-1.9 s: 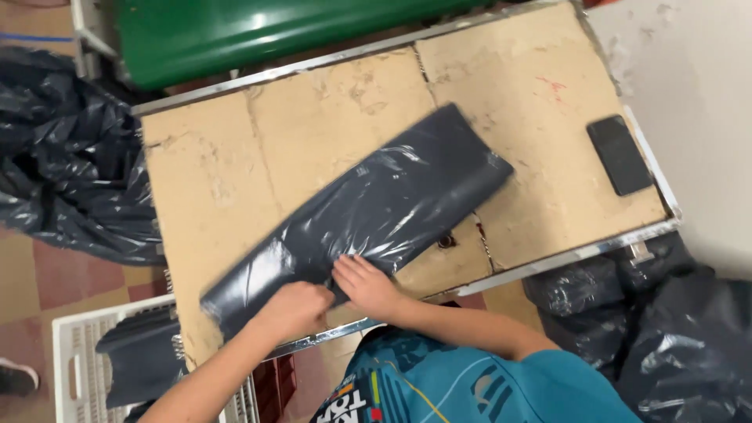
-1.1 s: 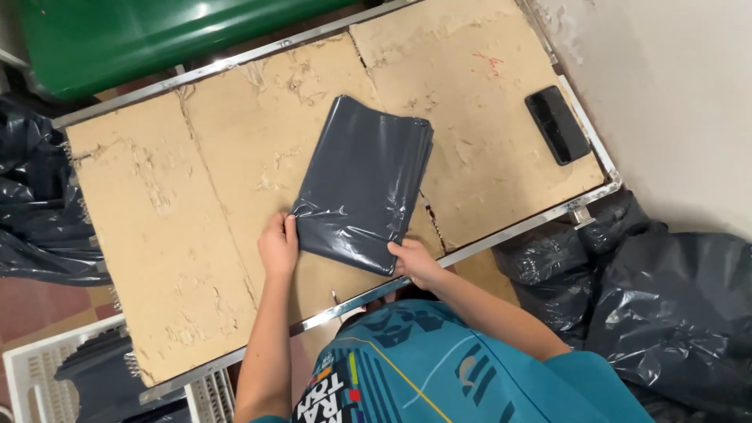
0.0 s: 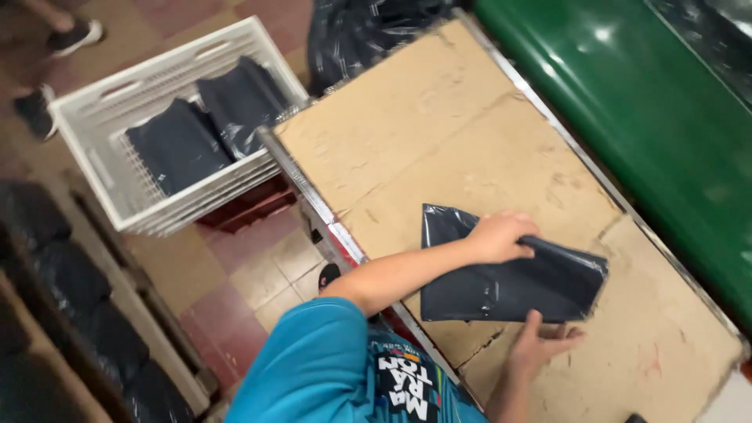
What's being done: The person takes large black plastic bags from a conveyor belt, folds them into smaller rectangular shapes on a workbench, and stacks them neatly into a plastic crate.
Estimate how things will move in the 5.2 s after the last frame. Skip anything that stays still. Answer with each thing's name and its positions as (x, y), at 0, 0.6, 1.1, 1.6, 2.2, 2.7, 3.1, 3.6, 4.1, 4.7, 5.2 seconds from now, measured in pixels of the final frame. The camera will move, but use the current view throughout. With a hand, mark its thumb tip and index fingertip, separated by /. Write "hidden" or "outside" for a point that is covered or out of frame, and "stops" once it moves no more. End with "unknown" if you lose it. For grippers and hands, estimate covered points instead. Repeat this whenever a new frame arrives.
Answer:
black plastic bag: (508, 273) (241, 151) (110, 102) (167, 146) (157, 138) (176, 134) stops
left hand: (530, 252)/(534, 239) (157, 133)/(131, 121) (59, 87)/(57, 90) (143, 145)/(126, 148) (196, 134)/(179, 112) (181, 124)/(168, 114) (210, 137)/(195, 113) (334, 255)/(342, 240) (354, 253)/(357, 248) (436, 201)/(442, 198) (536, 112)/(529, 122)
right hand: (536, 310)/(577, 326) (310, 205)/(317, 183) (182, 130)/(195, 120) (213, 160)/(222, 155) (194, 170)/(192, 150) (170, 149)/(175, 135) (289, 188)/(298, 167) (499, 306)/(533, 309) (497, 310)/(533, 312) (497, 309)/(534, 312) (490, 313)/(530, 317)

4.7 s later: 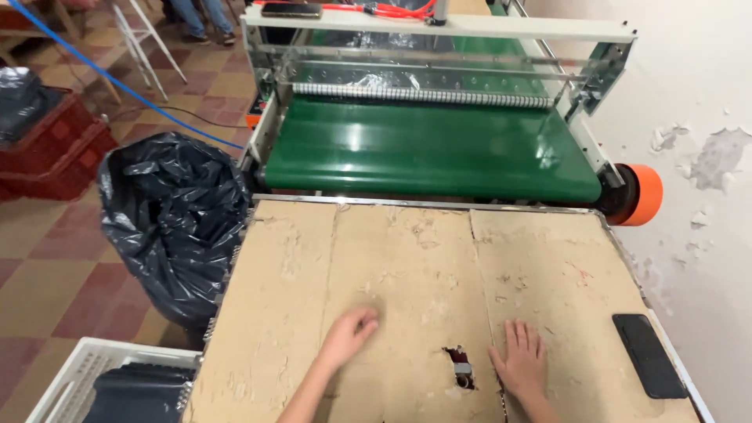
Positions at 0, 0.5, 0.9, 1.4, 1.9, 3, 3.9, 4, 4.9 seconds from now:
black plastic bag: (382, 59) (382, 59) (388, 155) (435, 244) (480, 362) (391, 264) (396, 273) stops
left hand: (373, 324)/(375, 317) (370, 205)/(373, 214) (353, 213)/(357, 220) (315, 337)/(306, 327) outside (250, 340)/(250, 344) (244, 344)/(242, 344) (246, 347)/(248, 351) (252, 362)/(244, 370)
right hand: (489, 346)/(508, 320) (489, 353)/(510, 325) (488, 354)/(509, 326) (511, 332)/(546, 303) outside (526, 341)/(541, 327) (538, 353)/(542, 351) (535, 358)/(539, 358) (532, 355)/(543, 359)

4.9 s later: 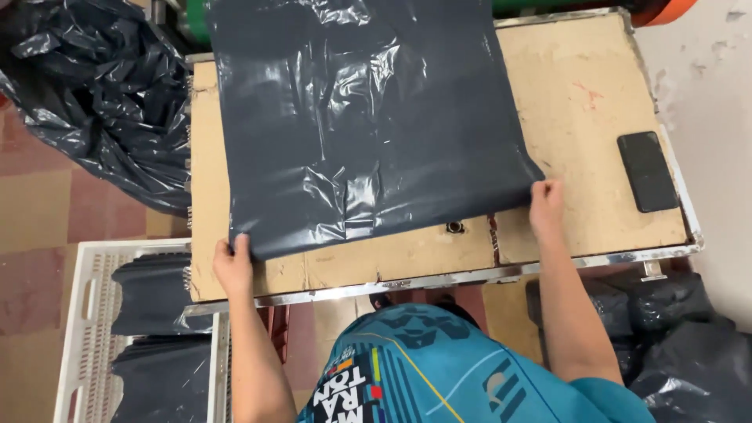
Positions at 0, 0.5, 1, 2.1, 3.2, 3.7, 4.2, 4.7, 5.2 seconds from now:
black plastic bag: (370, 118) (373, 129) (372, 135) (371, 115) (369, 124) (367, 133) (374, 173) (382, 171) (384, 184)
left hand: (246, 235)/(240, 243) (245, 244)/(235, 241) (347, 256)/(341, 229) (272, 252)/(277, 235) (340, 112)/(323, 88) (362, 112)/(355, 84) (271, 140)/(262, 132) (266, 125)/(254, 105) (274, 115)/(266, 101)
right hand: (529, 185)/(540, 186) (526, 195)/(546, 178) (413, 242)/(401, 223) (514, 196)/(508, 204) (455, 34)/(485, 19) (462, 35)/(473, 27) (497, 100)/(488, 95) (479, 98)/(465, 94) (469, 83)/(471, 62)

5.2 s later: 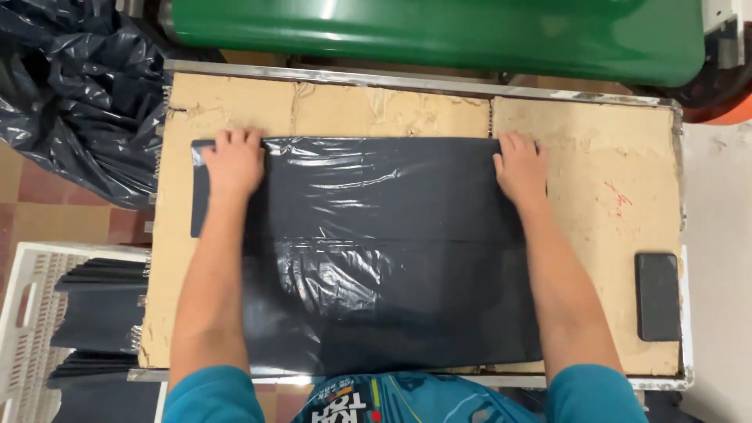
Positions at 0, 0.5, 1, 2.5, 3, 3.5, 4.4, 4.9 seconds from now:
black plastic bag: (376, 253) (373, 255) (365, 260) (375, 269) (391, 305) (434, 261) (438, 274) (446, 280)
left hand: (265, 153)/(257, 135) (181, 205)/(197, 194) (261, 327)/(260, 307) (293, 325)/(295, 303) (358, 329)/(353, 326) (356, 252)/(351, 257) (364, 257)/(352, 261) (369, 257)/(358, 262)
right hand: (490, 157)/(497, 134) (584, 190)/(571, 183) (500, 309)/(503, 297) (405, 296)/(408, 271) (337, 372)/(337, 356) (420, 331)/(418, 319) (511, 249)/(521, 251) (443, 199)/(443, 187)

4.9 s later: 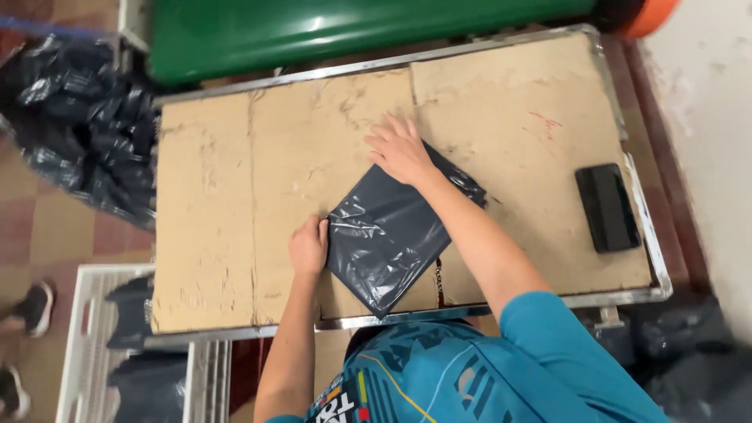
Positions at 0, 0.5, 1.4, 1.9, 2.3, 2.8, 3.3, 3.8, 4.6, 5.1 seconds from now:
black plastic bag: (397, 229) (395, 231) (402, 227) (309, 288) outside outside (153, 403) (127, 417) (144, 395) (144, 395)
left hand: (326, 220)/(320, 228) (328, 220)/(319, 229) (394, 180)/(381, 164) (241, 359)/(229, 326) outside outside outside (114, 384)/(87, 391) (113, 404)/(117, 383) (222, 401)/(219, 403)
right hand: (371, 154)/(373, 146) (400, 128)/(420, 131) (466, 221)/(488, 195) (372, 230)/(361, 213) (89, 359)/(109, 371) (148, 395)/(150, 382) (176, 373)/(182, 360) (185, 400)/(181, 392) (124, 415)/(120, 422) (237, 282)/(242, 273)

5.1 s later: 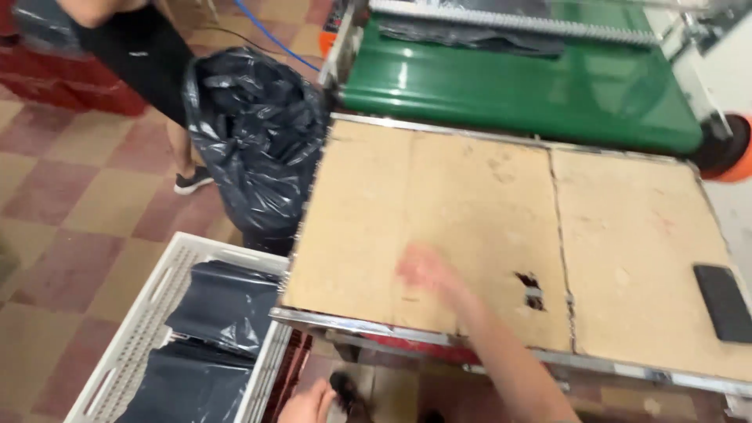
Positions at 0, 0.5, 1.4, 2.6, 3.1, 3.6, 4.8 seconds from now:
black plastic bag: (470, 29) (470, 29) (470, 159) (450, 224) (461, 231) (485, 230) (460, 183)
left hand: (332, 389)/(323, 391) (399, 311)/(396, 320) (408, 222)/(407, 221) (374, 330)/(381, 321) (364, 330)/(374, 321) (374, 277)/(390, 262) (365, 208)/(336, 193)
right hand: (412, 261)/(411, 257) (518, 147)/(499, 156) (520, 282)/(500, 283) (594, 288)/(587, 303) (568, 278)/(559, 270) (627, 233)/(608, 220) (588, 256)/(598, 263)

